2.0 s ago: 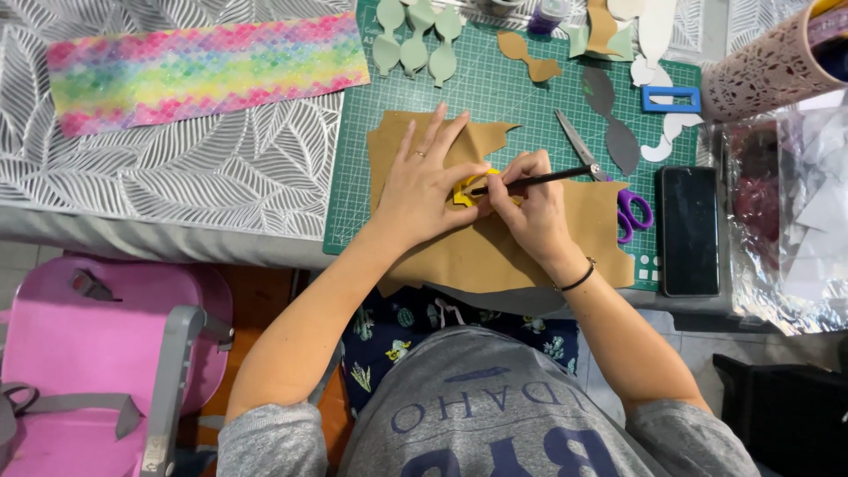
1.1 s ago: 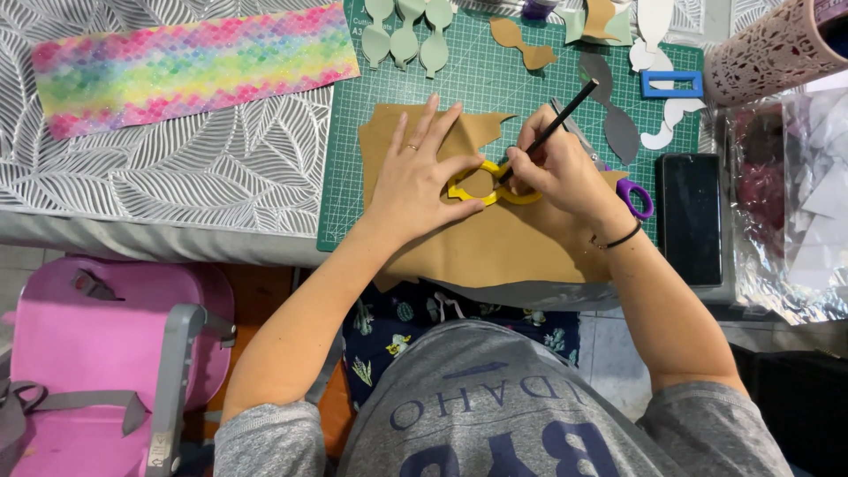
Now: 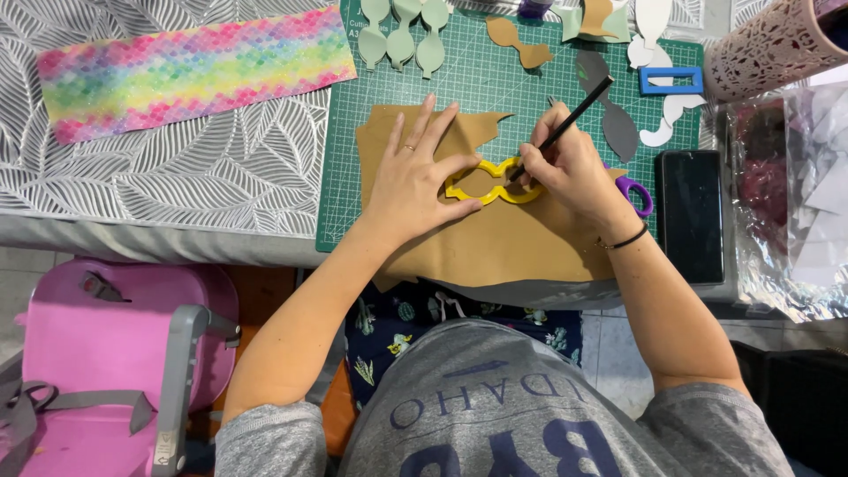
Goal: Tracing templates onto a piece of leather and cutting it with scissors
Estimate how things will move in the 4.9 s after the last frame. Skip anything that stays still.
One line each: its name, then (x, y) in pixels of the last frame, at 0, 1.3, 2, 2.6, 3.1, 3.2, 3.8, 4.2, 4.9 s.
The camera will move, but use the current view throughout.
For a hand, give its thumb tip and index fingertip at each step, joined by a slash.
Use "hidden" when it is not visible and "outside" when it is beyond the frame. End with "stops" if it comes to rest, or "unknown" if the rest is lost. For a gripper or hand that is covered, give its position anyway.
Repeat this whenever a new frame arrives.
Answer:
black pencil: (559, 130) (560, 153) (519, 166) (524, 166) (545, 183) (550, 181) (575, 164) (586, 176) (585, 211)
right hand: (522, 150)/(534, 145) (539, 163)/(551, 155) (477, 171)/(498, 167) (488, 159)/(505, 163) (509, 170)/(527, 176) (514, 169)/(532, 177) (539, 152)/(557, 158) (554, 161)/(568, 170) (560, 181)/(544, 148)

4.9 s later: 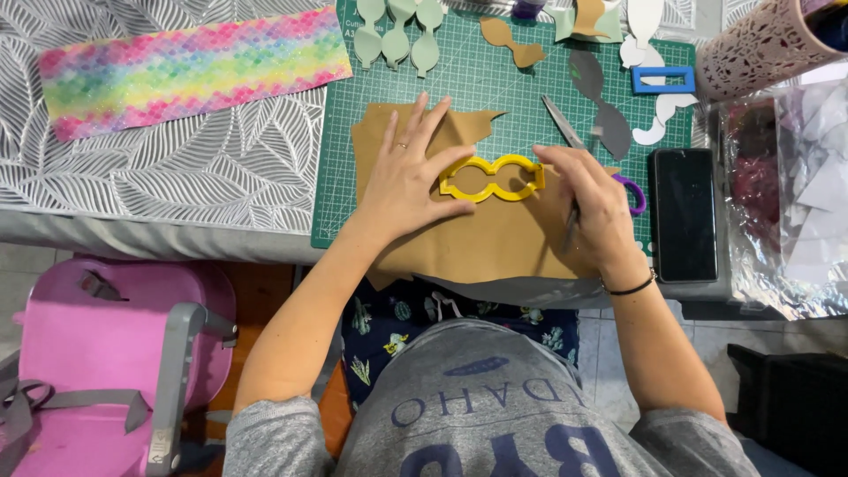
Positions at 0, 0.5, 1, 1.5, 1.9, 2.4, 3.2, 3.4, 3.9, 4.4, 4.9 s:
black pencil: (575, 205) (559, 187) (557, 188) (652, 178) (562, 223) (553, 217) (556, 221) (556, 221) (556, 221) (553, 203) (516, 214)
yellow bow template: (492, 179) (490, 180) (491, 182) (570, 152) (494, 213) (489, 205) (490, 211) stops
left hand: (480, 211)/(475, 152) (301, 212)/(296, 203) (292, 260)/(290, 253) (350, 260)/(341, 231) (467, 254)/(447, 189) (472, 235)/(455, 180) (471, 233)/(458, 190) (469, 234)/(460, 190) (479, 233)/(465, 191) (474, 235)/(465, 191) (470, 231)/(462, 193)
right hand: (551, 177)/(534, 144) (505, 207)/(520, 141) (506, 209)/(519, 145) (570, 181)/(617, 132) (502, 234)/(537, 182) (497, 229)/(531, 174) (503, 236)/(533, 167) (502, 235)/(533, 165) (502, 235)/(530, 168) (499, 204)/(524, 196) (471, 206)/(493, 207)

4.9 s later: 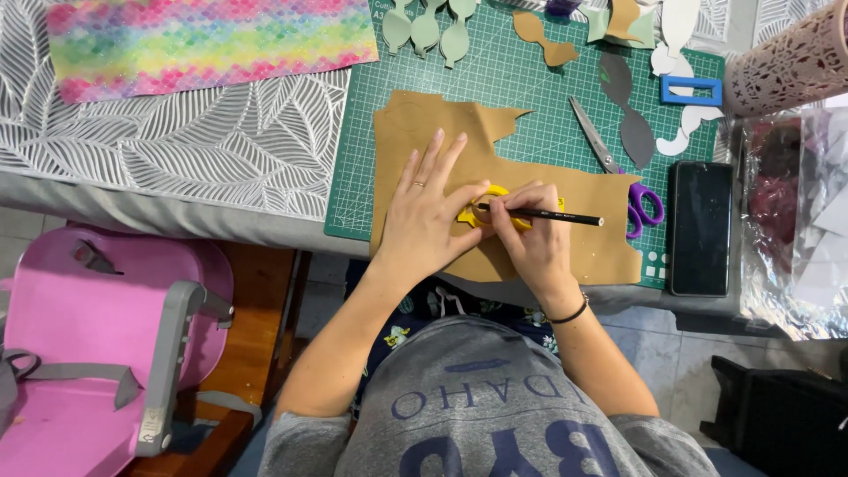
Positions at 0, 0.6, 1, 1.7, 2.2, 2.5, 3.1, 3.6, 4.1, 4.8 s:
black pencil: (539, 213) (538, 208) (551, 201) (571, 164) (580, 168) (597, 168) (609, 163) (584, 195) (536, 201) (538, 196)
yellow bow template: (507, 208) (505, 208) (503, 208) (512, 210) (513, 210) (512, 209) (515, 208) (514, 209) (495, 206) (485, 216)
right hand: (493, 202)/(516, 204) (491, 203)/(514, 206) (505, 201)/(528, 203) (519, 187)/(538, 182) (530, 192)/(549, 188) (557, 195)/(570, 191) (567, 192)/(579, 185) (528, 200)/(549, 197) (486, 201)/(508, 199) (492, 198)/(513, 196)

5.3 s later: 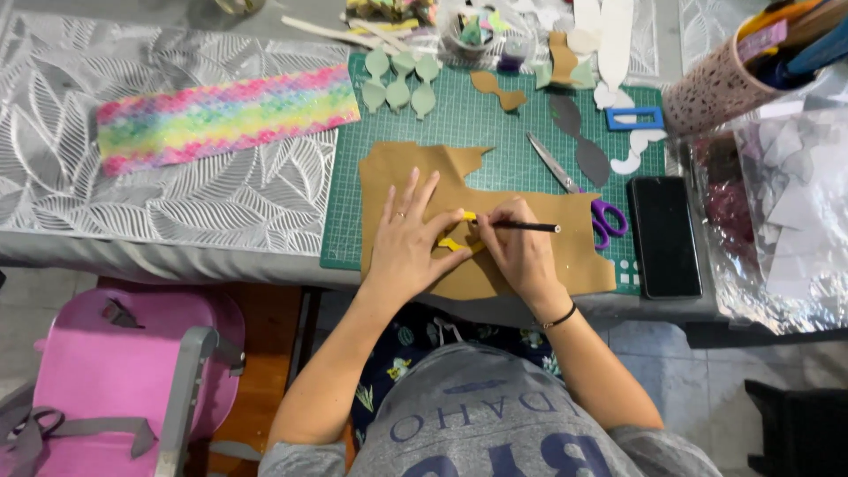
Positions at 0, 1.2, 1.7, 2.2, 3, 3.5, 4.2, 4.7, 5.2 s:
black pencil: (514, 225) (544, 226) (561, 231) (572, 238) (548, 230) (633, 221) (618, 222) (551, 232) (545, 228)
yellow bow template: (469, 232) (484, 229) (484, 229) (484, 229) (484, 232) (579, 192) (562, 193) (491, 226) (483, 225)
tan leather sheet: (472, 235) (472, 235) (472, 235) (472, 235) (466, 233) (467, 208) (467, 204) stops
left hand: (471, 254)/(461, 213) (471, 251)/(461, 212) (471, 252)/(461, 212) (470, 251)/(461, 212) (449, 175)/(422, 150) (434, 131)/(420, 119) (473, 245)/(453, 169) (468, 266)/(447, 175) (468, 250)/(458, 207)
right hand: (477, 219)/(494, 221) (511, 214)/(526, 223) (528, 213)/(543, 222) (541, 217)/(553, 227) (494, 256)/(512, 209) (582, 220)/(612, 180) (558, 215)/(595, 173) (499, 247)/(517, 202) (494, 245)/(508, 203)

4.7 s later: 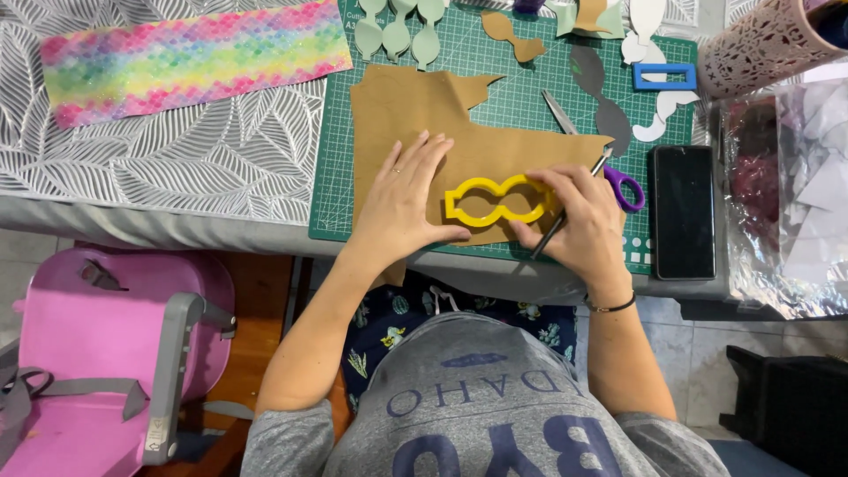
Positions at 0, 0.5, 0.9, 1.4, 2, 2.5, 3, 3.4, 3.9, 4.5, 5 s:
black pencil: (566, 209) (559, 204) (560, 204) (560, 206) (560, 205) (547, 188) (518, 206) (511, 201) (521, 191) (537, 173) (527, 179)
yellow bow template: (500, 200) (490, 198) (490, 199) (490, 202) (489, 201) (491, 203) (487, 204) stops
left hand: (472, 242)/(452, 140) (473, 225)/(463, 177) (473, 227)/(465, 179) (474, 228)/(464, 182) (474, 228)/(476, 181) (475, 228)/(474, 183) (467, 226)/(473, 183) (463, 223)/(473, 183) (467, 224)/(473, 183) (474, 227)/(473, 184) (473, 226)/(474, 182)
right hand: (506, 223)/(530, 174) (501, 221)/(520, 174) (500, 222)/(517, 174) (503, 222)/(516, 176) (502, 221)/(516, 177) (528, 194)/(537, 185) (475, 198)/(497, 199) (466, 196)/(489, 199) (479, 193)/(500, 194) (492, 191)/(513, 188) (484, 187)/(506, 185)

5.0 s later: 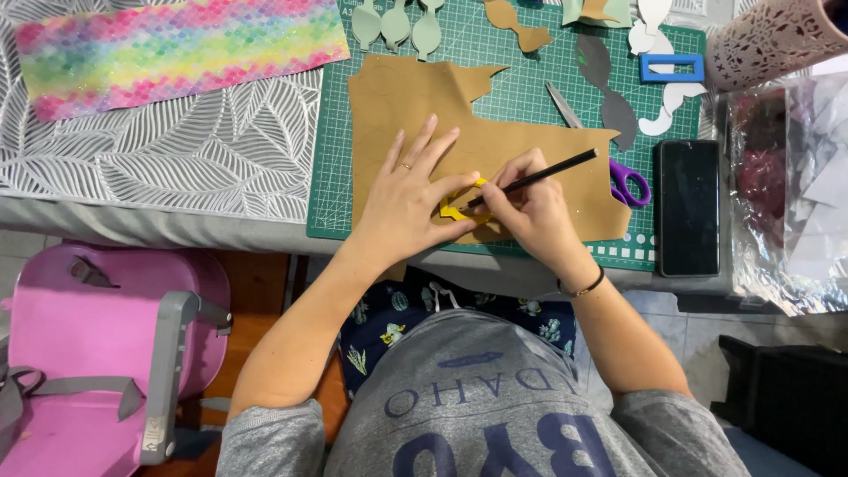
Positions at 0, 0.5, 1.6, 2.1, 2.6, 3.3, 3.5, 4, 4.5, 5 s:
black pencil: (531, 178) (532, 168) (555, 149) (570, 141) (567, 151) (516, 191) (517, 191) (525, 190) (542, 215) (563, 201)
right hand: (487, 185)/(509, 183) (487, 192)/(503, 182) (507, 174)/(523, 167) (533, 174)/(547, 166) (537, 181)/(547, 167) (472, 189)/(494, 189) (471, 190)/(492, 190) (483, 181)/(505, 186) (507, 193)/(524, 204) (528, 185)/(543, 196)

